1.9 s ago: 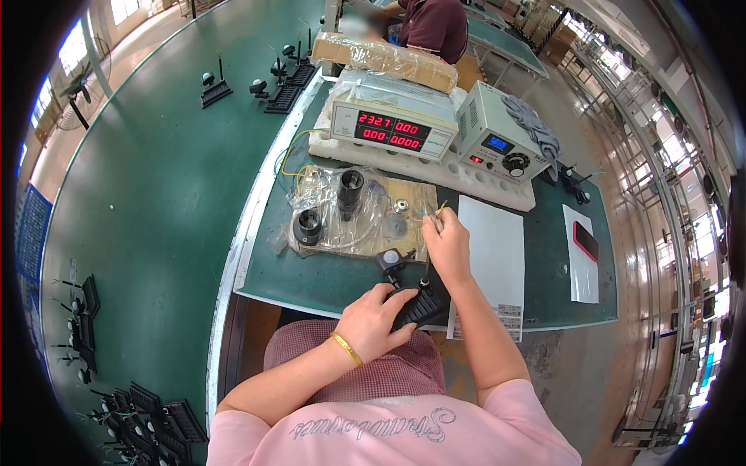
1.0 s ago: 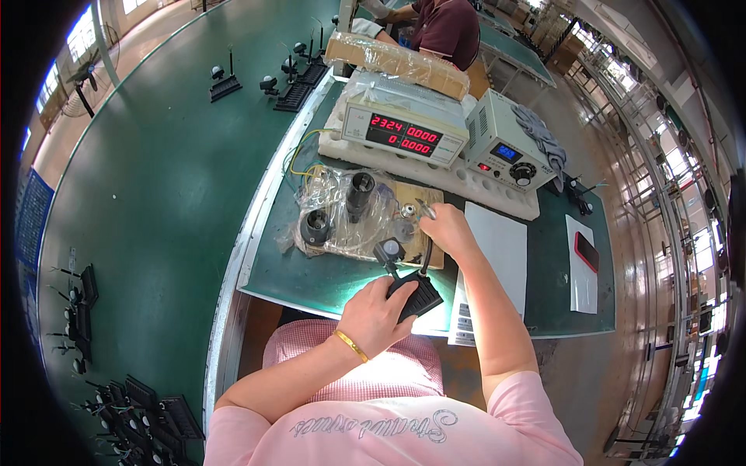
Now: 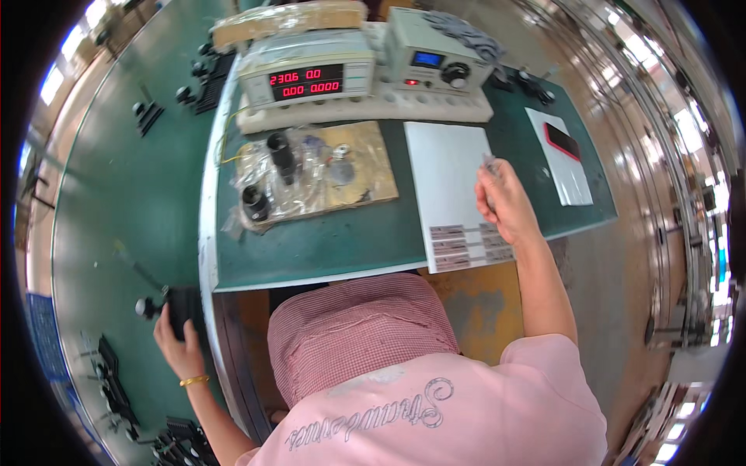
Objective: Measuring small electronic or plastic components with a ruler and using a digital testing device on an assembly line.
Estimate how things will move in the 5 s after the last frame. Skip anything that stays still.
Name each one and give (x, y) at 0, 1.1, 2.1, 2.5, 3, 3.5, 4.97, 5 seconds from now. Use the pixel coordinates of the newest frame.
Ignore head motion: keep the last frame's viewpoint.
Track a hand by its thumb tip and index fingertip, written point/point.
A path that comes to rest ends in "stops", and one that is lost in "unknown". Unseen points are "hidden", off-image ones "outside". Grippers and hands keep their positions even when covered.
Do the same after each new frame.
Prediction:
silver printed label strip: hidden (484, 230) (483, 144) (389, 237) (321, 244) (327, 260) (325, 253) (325, 253)
slim metal tweezers: (492, 169) (513, 225) (522, 186) (449, 262) (360, 272) (368, 279) (362, 273) (362, 273)
left hand: (188, 325)/(168, 306) (479, 268)/(497, 254) (484, 270)/(499, 252) (365, 265)/(376, 253) (329, 270)/(339, 268) (323, 262)/(330, 257) stops
right hand: (485, 170)/(481, 176) (508, 226)/(516, 227) (512, 153)/(512, 177) (422, 232)/(422, 248) (329, 247)/(335, 256) (354, 284)/(355, 266) (352, 275)/(350, 264) (351, 275)/(349, 264)

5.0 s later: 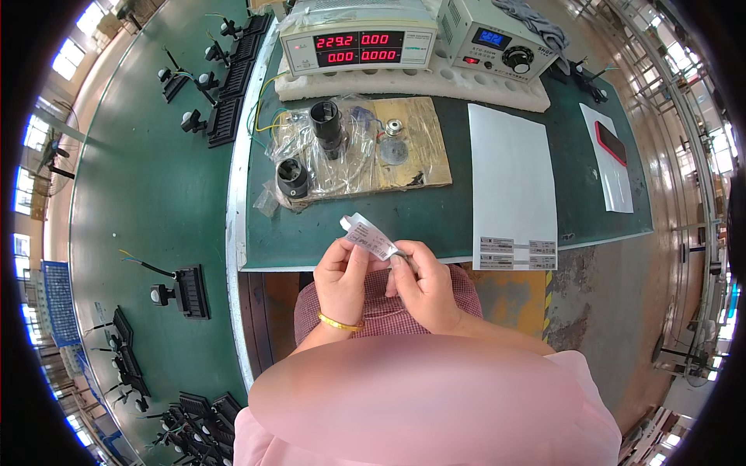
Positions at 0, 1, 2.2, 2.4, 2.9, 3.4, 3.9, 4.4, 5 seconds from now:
silver printed label strip: (368, 236) (289, 234) (149, 231) (149, 231) (156, 236) (156, 238) (160, 241) (182, 252) (183, 244)
slim metal tweezers: (407, 261) (339, 268) (162, 207) (160, 207) (164, 213) (175, 217) (172, 212) (192, 226) (191, 216)
left hand: (361, 246)/(370, 241) (261, 258)/(273, 242) (155, 250)/(158, 243) (154, 250)/(157, 243) (158, 254)/(160, 244) (140, 257)/(140, 242) (136, 255)/(141, 247) (156, 253)/(161, 249) (153, 258)/(161, 255)
right hand: (395, 263)/(393, 250) (320, 244)/(319, 246) (158, 220)/(160, 211) (155, 219)/(157, 212) (160, 223)/(162, 217) (170, 229)/(174, 221) (168, 226)/(173, 220) (190, 238)/(191, 229) (189, 228)/(189, 221)

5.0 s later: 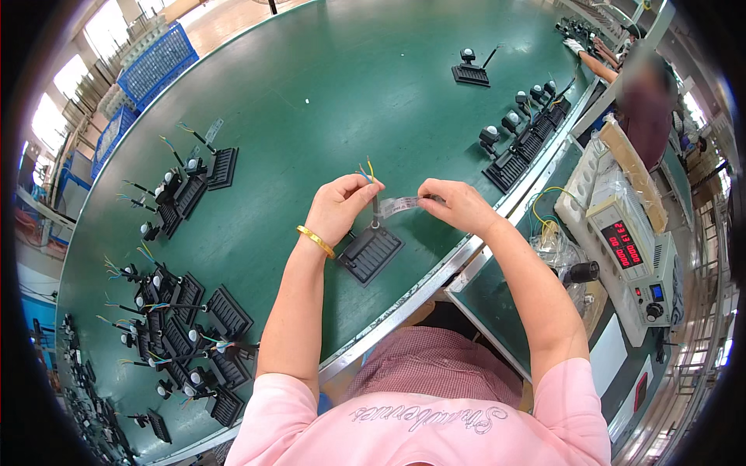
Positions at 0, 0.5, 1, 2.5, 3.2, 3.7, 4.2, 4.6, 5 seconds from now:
black sensor floodlight with cable: (372, 254) (376, 252) (375, 252) (374, 255) (372, 253) (366, 253) (356, 253) (360, 157) (247, 125)
silver printed label strip: (400, 205) (398, 197) (395, 195) (401, 199) (401, 202) (389, 203) (390, 209) (380, 125) hidden
slim metal tweezers: (435, 199) hidden hidden hidden hidden hidden hidden (501, 314) (491, 328)
left hand: (375, 187)/(380, 192) (377, 197)/(378, 195) (366, 195)/(363, 188) (379, 218)/(368, 197) (378, 210)/(375, 205) (366, 210)/(364, 213) (341, 235)/(339, 219) (357, 172)/(355, 154) (298, 133)/(291, 121)
right hand: (424, 204)/(426, 198) (418, 188)/(422, 185) (418, 186)/(419, 185) (423, 192)/(425, 188) (420, 200)/(421, 194) (416, 200)/(417, 179) (453, 224)/(452, 222) (496, 303)/(488, 298) (474, 330)/(470, 319)

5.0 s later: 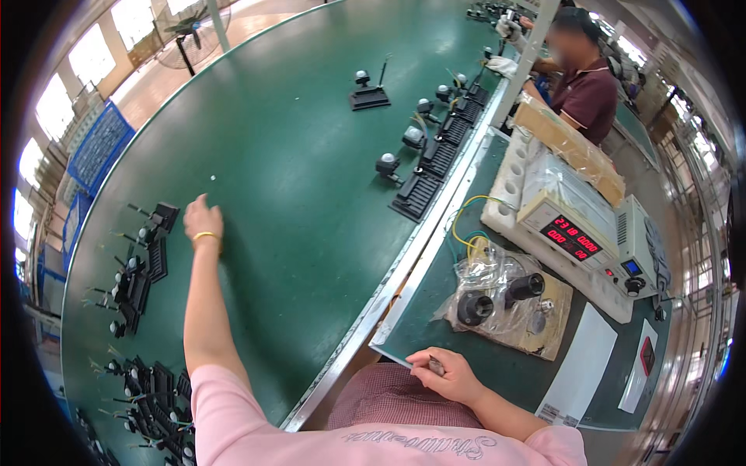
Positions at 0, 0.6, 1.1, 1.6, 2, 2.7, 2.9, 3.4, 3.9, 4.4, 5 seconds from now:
black sensor floodlight with cable: (416, 196) (400, 213) (498, 411) (530, 417) (538, 401) (533, 392) (536, 388) (539, 391) (509, 426) (227, 442) (153, 458)
black sensor floodlight with cable: (437, 157) (437, 157) (437, 157) (437, 157) (437, 157) (437, 157) (437, 157) (437, 157) (437, 157) (437, 157) (410, 196)
slim metal tweezers: (435, 366) (491, 355) (545, 340) (556, 377) hidden hidden hidden hidden hidden (487, 364) (463, 377)
left hand: (211, 212)/(204, 201) (403, 231)/(395, 203) (461, 412)/(479, 388) (486, 420)/(505, 396) (501, 409)/(519, 388) (508, 402)/(524, 382) (508, 400)/(524, 379) (507, 400)/(523, 379) (482, 410)/(497, 389) (233, 443)/(220, 429) (400, 227)/(386, 199)
right hand: (417, 372)/(410, 361) (440, 348)/(428, 341) (526, 337)/(519, 334) (563, 353)/(561, 358) (563, 331)/(555, 336) (552, 311)/(550, 312) (550, 310)/(548, 311) (548, 310)/(547, 312) (574, 327)/(568, 334) (478, 349)/(475, 354) (451, 378)/(448, 371)

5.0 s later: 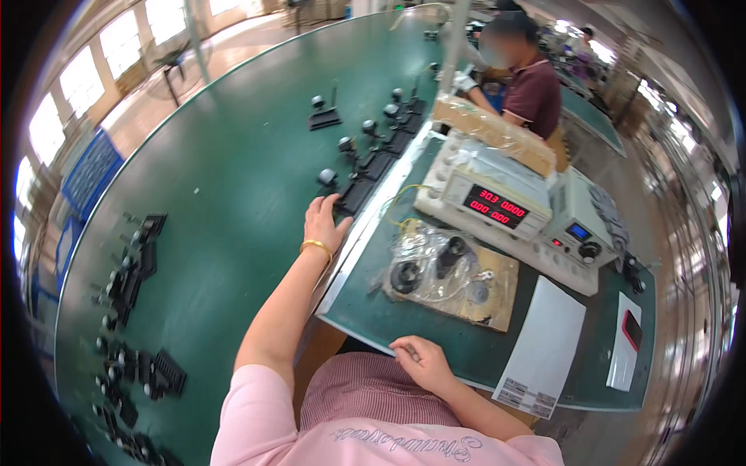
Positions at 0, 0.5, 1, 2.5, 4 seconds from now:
black sensor floodlight with cable: (353, 196) (363, 258) (455, 383) (479, 353) (410, 379)
slim metal tweezers: (410, 352) (445, 337) (488, 315) hidden hidden
left hand: (347, 222)/(334, 200) (349, 276)/(348, 245) (424, 395)/(443, 363) (469, 374)/(480, 346) (398, 391)/(409, 364)
right hand: (398, 353)/(395, 346) (426, 323)/(418, 319) (472, 312)/(466, 310) (488, 287)/(495, 293) (507, 293)/(499, 306)

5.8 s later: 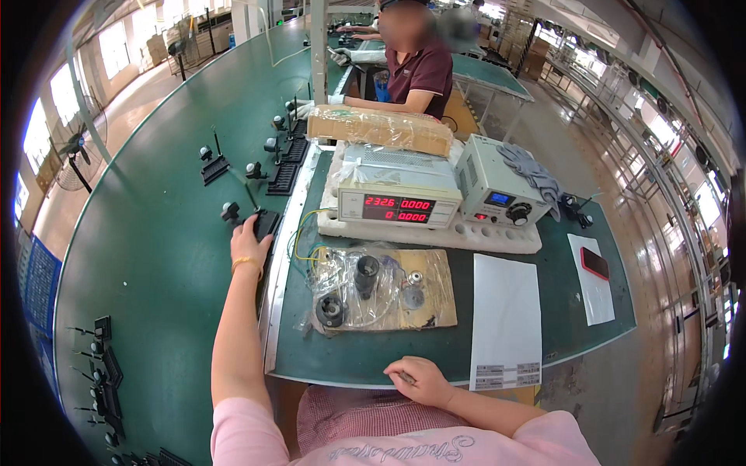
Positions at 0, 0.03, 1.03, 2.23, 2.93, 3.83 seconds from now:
black sensor floodlight with cable: (263, 226) (267, 230) (416, 396) (439, 369) (431, 356) (434, 354)
slim metal tweezers: (407, 377) (407, 375) (433, 308) hidden hidden hidden
left hand: (273, 235)/(258, 213) (271, 243)/(256, 221) (404, 408)/(403, 371) (435, 389)/(436, 367) (432, 380)/(433, 361) (436, 375)/(437, 358)
right hand: (395, 379)/(391, 370) (395, 378)/(391, 370) (409, 318)/(398, 312) (444, 286)/(448, 288) (432, 284)/(433, 276) (438, 282)/(443, 277)

